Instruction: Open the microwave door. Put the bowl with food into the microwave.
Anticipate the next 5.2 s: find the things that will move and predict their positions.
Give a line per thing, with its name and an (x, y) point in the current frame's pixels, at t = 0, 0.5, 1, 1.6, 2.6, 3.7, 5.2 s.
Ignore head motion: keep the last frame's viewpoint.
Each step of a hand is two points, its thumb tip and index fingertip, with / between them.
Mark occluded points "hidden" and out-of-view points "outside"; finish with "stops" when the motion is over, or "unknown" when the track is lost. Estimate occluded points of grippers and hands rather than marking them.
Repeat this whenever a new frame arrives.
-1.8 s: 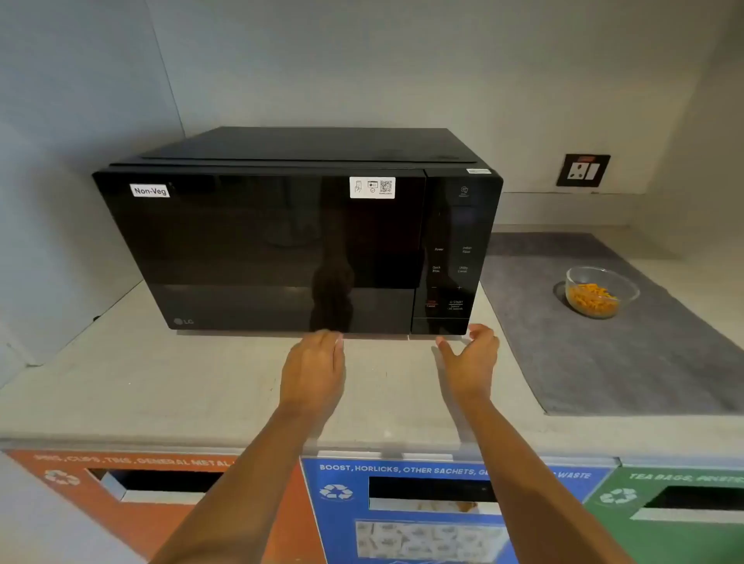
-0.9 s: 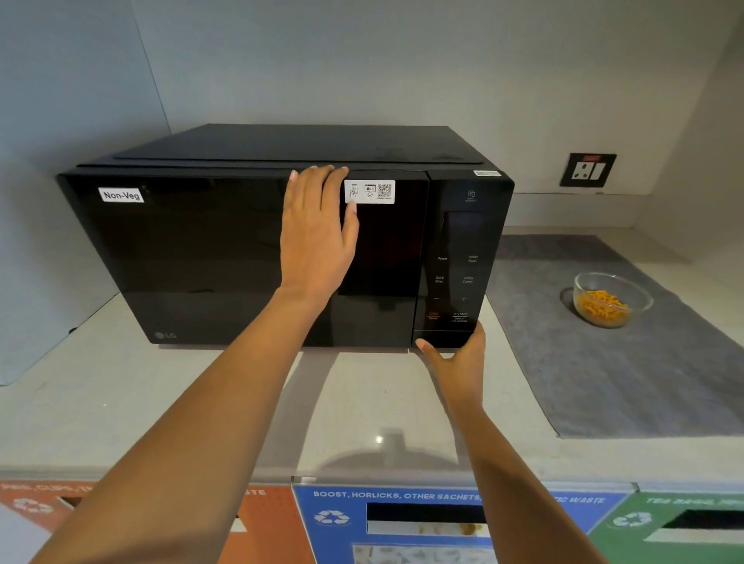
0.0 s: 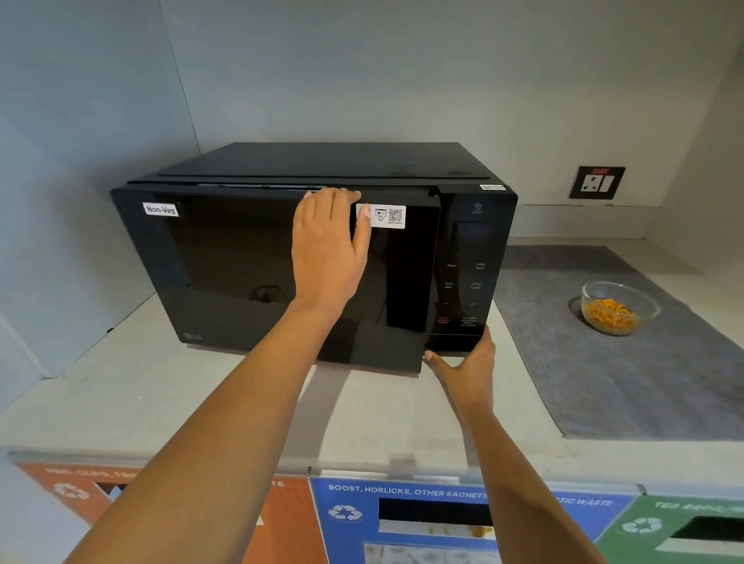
black microwave door: (287, 279) (274, 326) (165, 403) outside (47, 359) hidden (87, 353)
glass bowl of orange food: (616, 309) (616, 309) (616, 309) (616, 309) (616, 309) (615, 309) (530, 322)
left hand: (364, 206)/(352, 199) (321, 190)/(301, 220) (127, 274)/(125, 267) outside (33, 282)/(26, 241) (577, 277)/(575, 288) (509, 290)/(506, 291)
right hand: (428, 347)/(475, 323) (455, 374)/(473, 357) (450, 383)/(466, 361) (449, 381)/(466, 358) (447, 381)/(469, 358) (624, 304)/(662, 296) (526, 361)/(568, 295)

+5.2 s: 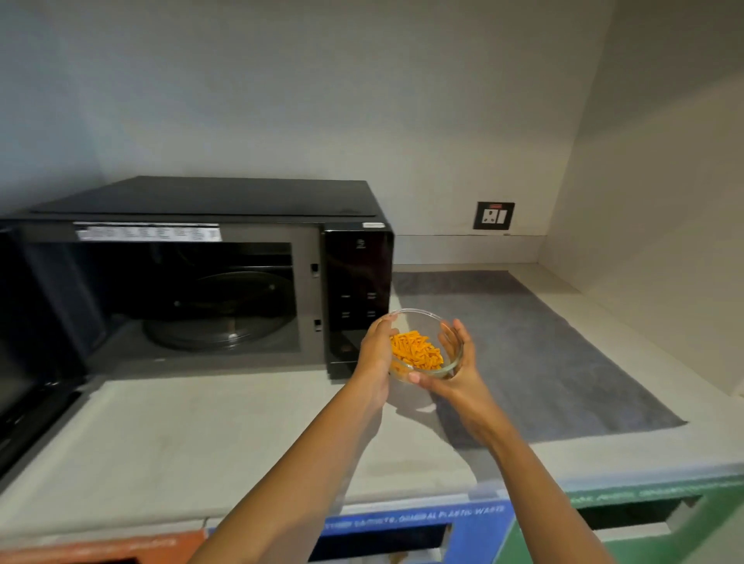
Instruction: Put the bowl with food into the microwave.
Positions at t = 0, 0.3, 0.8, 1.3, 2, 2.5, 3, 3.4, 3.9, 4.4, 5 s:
glass bowl of orange food: (420, 345) (359, 358) (229, 336) (211, 324) (220, 280) (219, 285) stops
left hand: (397, 317)/(399, 318) (328, 321)/(338, 317) (192, 311)/(208, 306) (175, 310)/(183, 308) (195, 271)/(202, 271) (198, 278)/(206, 275) (199, 283)/(207, 279) (200, 282)/(207, 278) (196, 283)/(206, 281) (197, 285)/(206, 286) (187, 294)/(197, 290)
right hand: (406, 384)/(448, 319) (334, 406)/(393, 320) (199, 379)/(265, 306) (186, 352)/(234, 298) (219, 295)/(227, 266) (219, 298)/(232, 269) (220, 301)/(236, 272) (221, 301)/(239, 275) (223, 303)/(239, 275) (225, 305)/(240, 278) (240, 320)/(259, 296)

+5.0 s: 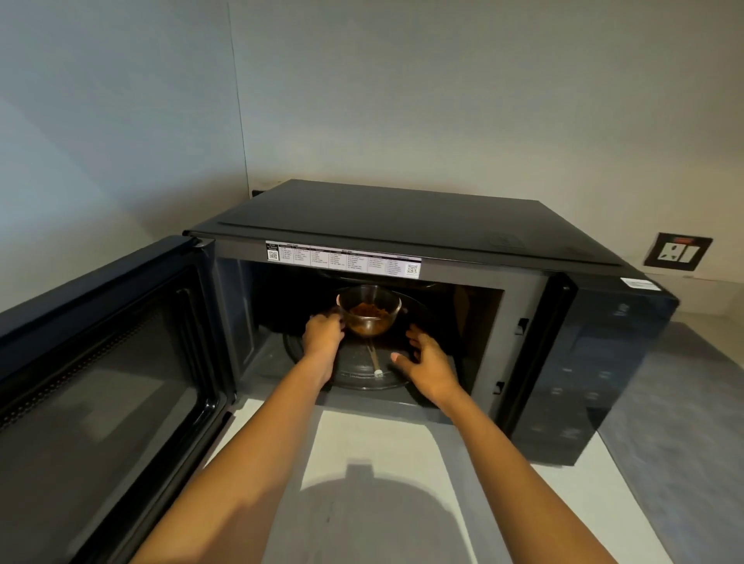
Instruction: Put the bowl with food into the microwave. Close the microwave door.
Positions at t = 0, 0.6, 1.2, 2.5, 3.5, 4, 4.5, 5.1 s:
black microwave door: (105, 398) (105, 398) (44, 440) (314, 374) (341, 328) (340, 331) (332, 327) (334, 326)
left hand: (337, 317)/(345, 313) (279, 319)/(292, 307) (53, 358)/(29, 332) (307, 289)/(258, 317) (410, 290)/(350, 270) (397, 299)/(378, 252) stops
right hand: (392, 357)/(409, 329) (455, 457)/(455, 428) (488, 527)/(496, 491) (484, 516)/(489, 485) (496, 512)/(518, 473) stops

